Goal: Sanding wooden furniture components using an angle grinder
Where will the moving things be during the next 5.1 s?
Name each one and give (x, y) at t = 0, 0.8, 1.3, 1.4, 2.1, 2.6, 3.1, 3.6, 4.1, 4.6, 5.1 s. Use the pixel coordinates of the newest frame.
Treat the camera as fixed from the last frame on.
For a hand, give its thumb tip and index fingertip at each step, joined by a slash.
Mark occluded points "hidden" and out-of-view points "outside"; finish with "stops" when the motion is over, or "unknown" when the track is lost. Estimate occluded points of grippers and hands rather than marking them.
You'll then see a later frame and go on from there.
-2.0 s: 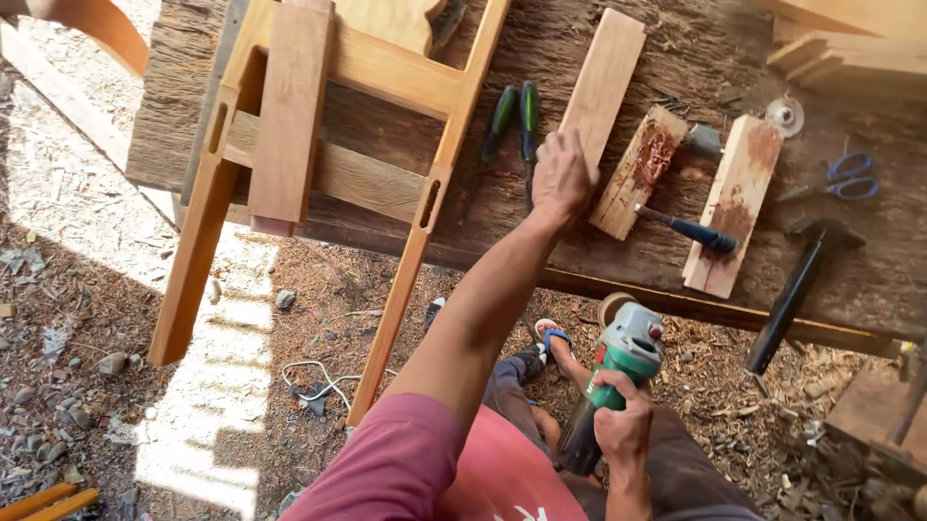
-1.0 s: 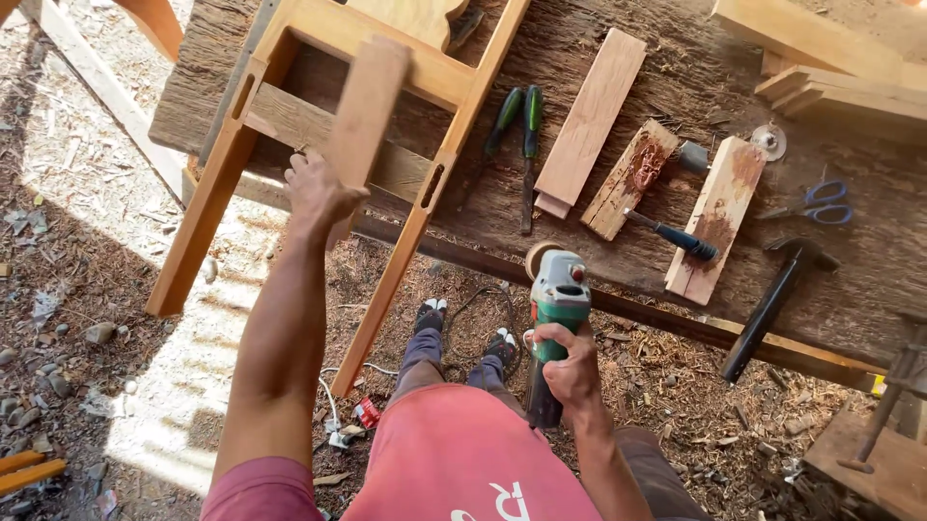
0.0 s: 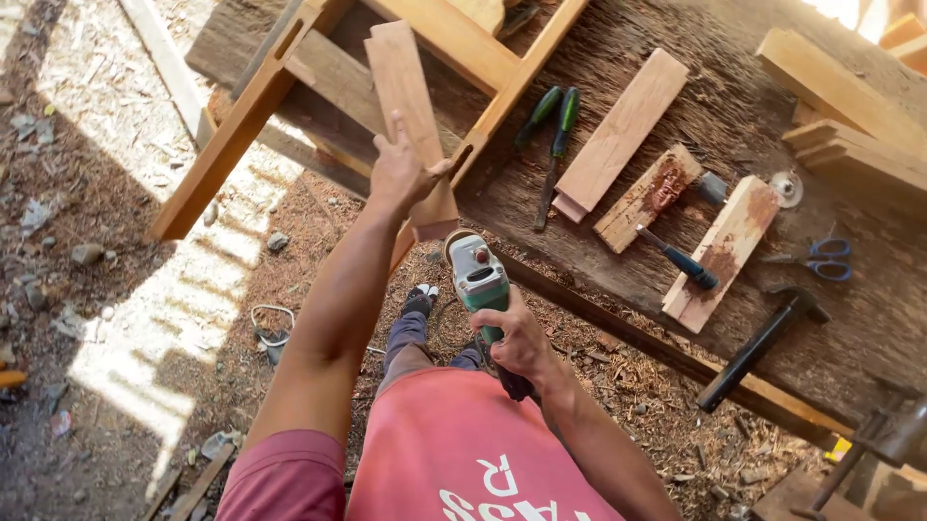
green angle grinder: (488, 307) (469, 292) (498, 291) (500, 289) (483, 293) (469, 296) (470, 291) (456, 294) (498, 283) (458, 298) (492, 291)
left hand: (454, 167)/(393, 115) (446, 165)/(397, 106) (442, 167)/(395, 108) (441, 168)/(394, 108) (443, 167)/(395, 108) (443, 169)/(395, 108) (436, 167)/(394, 108) (433, 164)/(395, 109) (425, 163)/(395, 109) (397, 150)/(397, 109) (435, 168)/(394, 106)
right hand: (501, 337)/(472, 327) (482, 315)/(451, 308) (506, 314)/(477, 304) (510, 315)/(479, 304) (496, 317)/(466, 309) (485, 322)/(451, 314) (482, 317)/(450, 306) (468, 320)/(437, 310) (508, 311)/(476, 294) (471, 326)/(439, 317) (504, 318)/(472, 303)

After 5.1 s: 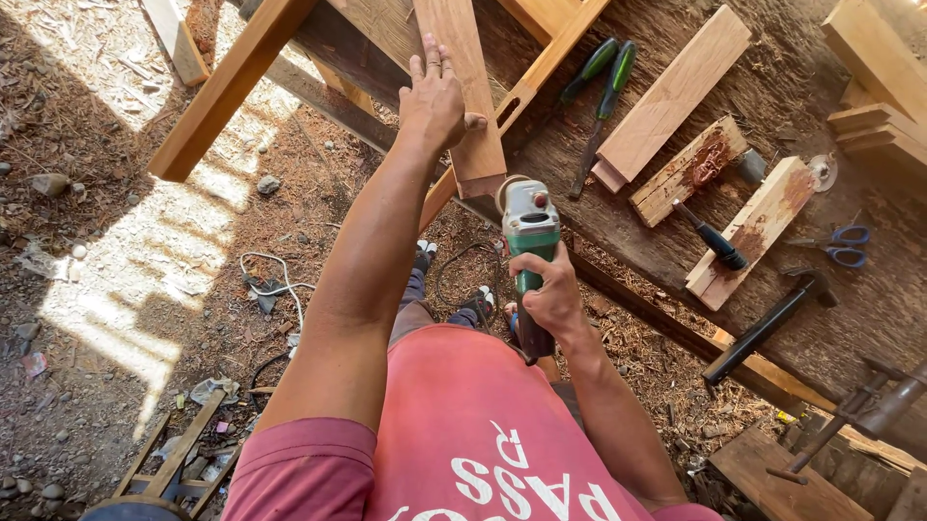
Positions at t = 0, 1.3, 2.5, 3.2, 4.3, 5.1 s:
green angle grinder: (532, 260) (492, 264) (489, 264) (533, 255) (551, 258) (557, 264)
wooden slat with tenon ends: (462, 71) (462, 70) (462, 69) (456, 65) (458, 66) (430, 62)
left hand: (478, 121)/(438, 45) (484, 121)/(438, 47) (485, 122)/(438, 47) (486, 126)/(438, 46) (486, 121)/(443, 52) (414, 81)/(472, 50)
right hand: (541, 289)/(511, 273) (504, 296)/(472, 284) (505, 293)/(472, 284) (538, 281)/(509, 266) (538, 278)/(527, 266) (560, 299)/(535, 281)

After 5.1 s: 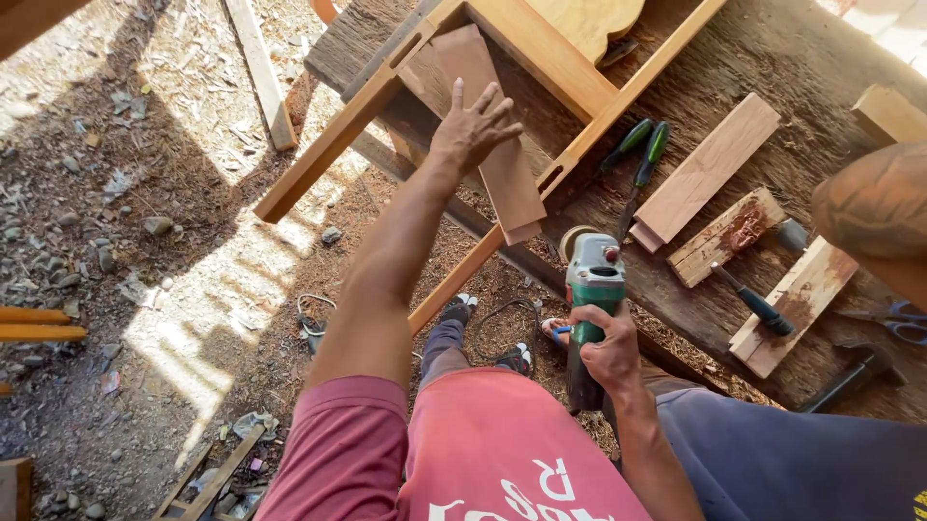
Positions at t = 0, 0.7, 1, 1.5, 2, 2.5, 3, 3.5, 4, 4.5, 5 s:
green angle grinder: (594, 310) (542, 305) (552, 300) (569, 295) (556, 301) (542, 304) (555, 296) (544, 304) (599, 298) (663, 321) (883, 434)
wooden slat with tenon ends: (488, 133) (494, 133) (494, 133) (494, 136) (494, 133) (493, 133) (493, 132) (493, 132) (490, 133) (492, 159) (492, 159)
left hand: (473, 147)/(524, 124) (525, 190)/(506, 127) (523, 192)/(505, 127) (524, 192)/(504, 128) (523, 191)/(505, 127) (526, 190)/(503, 121) (528, 189)/(502, 120) (525, 188)/(501, 121) (510, 148)/(488, 127) (690, 287)/(686, 322) (863, 507)/(833, 467)
right hand: (596, 345)/(572, 324) (553, 326)/(524, 318) (560, 323)/(533, 310) (572, 316)/(546, 302) (562, 320)/(534, 310) (554, 326)/(524, 313) (564, 318)/(536, 304) (551, 324)/(524, 312) (597, 317)/(573, 291) (644, 352)/(642, 317) outside/(885, 448)

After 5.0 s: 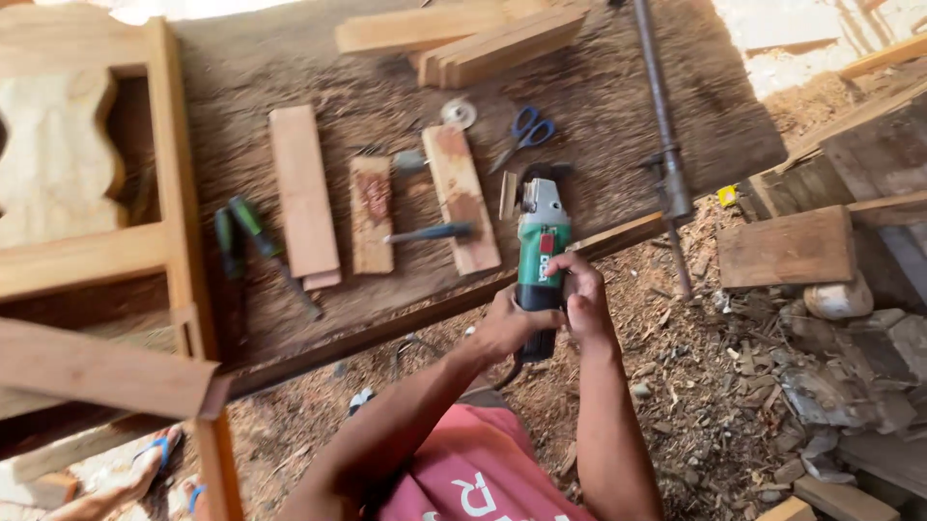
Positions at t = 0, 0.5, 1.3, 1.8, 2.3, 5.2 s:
green angle grinder: (540, 263) (611, 148) (599, 178) stops
wooden slat with tenon ends: (94, 370) (94, 370) (94, 370) (94, 370) (97, 384) outside
left hand: (579, 324)/(554, 307) (611, 200)/(593, 188) (529, 268)/(521, 256) (248, 483)/(223, 473) outside outside
right hand: (574, 308)/(544, 276) (624, 365)/(626, 368) (638, 297)/(630, 286) (302, 375)/(267, 383) (213, 393)/(177, 397) outside

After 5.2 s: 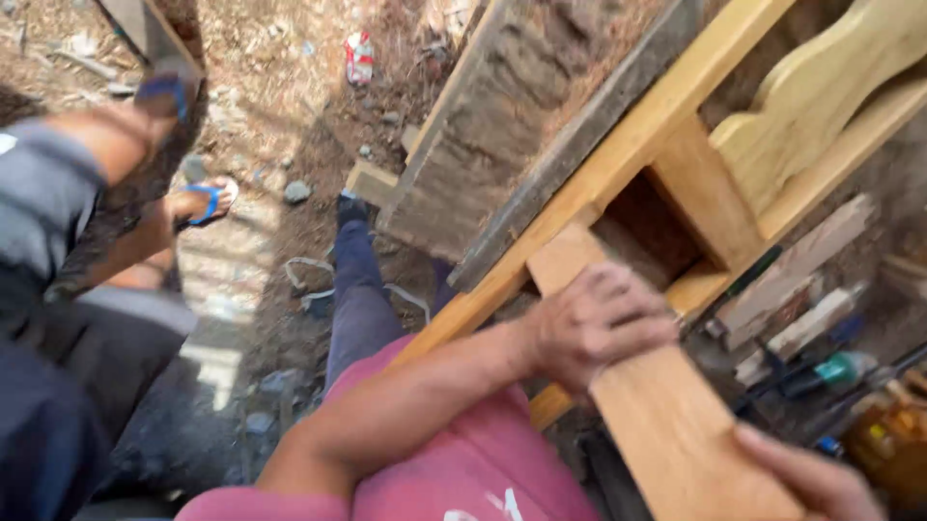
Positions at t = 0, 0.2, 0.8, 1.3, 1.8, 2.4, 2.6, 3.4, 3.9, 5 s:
wooden slat with tenon ends: (659, 405) (752, 421) (678, 370) outside outside outside outside outside outside outside
left hand: (634, 398)/(673, 330) (659, 371)/(696, 289) (638, 416)/(677, 298) outside outside/(824, 504) outside outside (902, 503)/outside (885, 495)/outside outside
right hand: (748, 505)/(744, 430) (915, 520)/(821, 464) (724, 367)/(753, 330) (611, 272)/(616, 252) (597, 257)/(606, 253) (598, 262)/(610, 257) (601, 269)/(615, 266) (616, 275)/(610, 266) (631, 273)/(620, 281) outside/(667, 453)

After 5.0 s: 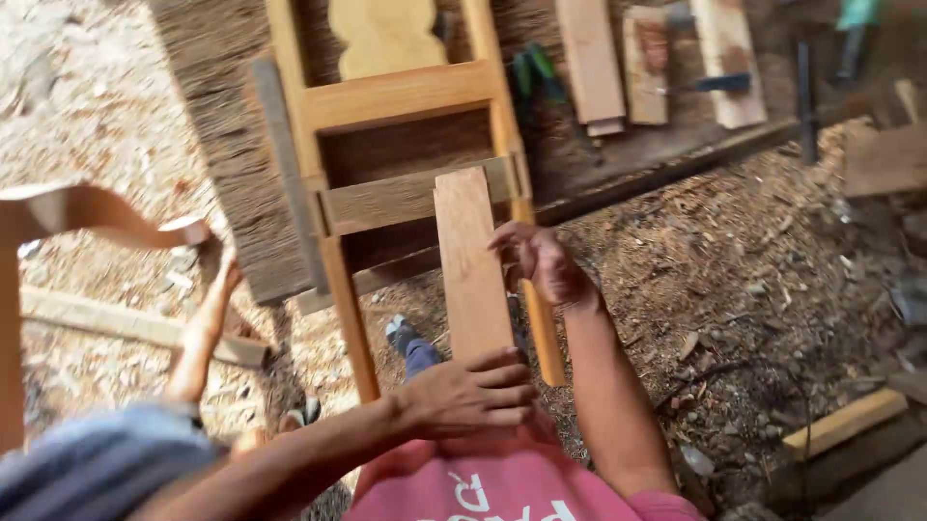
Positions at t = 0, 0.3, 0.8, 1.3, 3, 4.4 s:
green angle grinder: (855, 29) (855, 29) (855, 29) (855, 29) (892, 95) (636, 235)
wooden slat with tenon ends: (475, 282) (582, 271) (705, 262) (506, 173) (487, 137) (487, 137)
left hand: (506, 409)/(529, 409) (515, 386)/(577, 391) (678, 328)/(650, 259) (487, 207)/(521, 150) (885, 180)/(811, 152) (517, 192)/(518, 207)
right hand: (542, 247)/(492, 248) (638, 301)/(593, 298) (698, 307)/(692, 310) (705, 257)/(675, 248) outside (648, 254)/(621, 255)

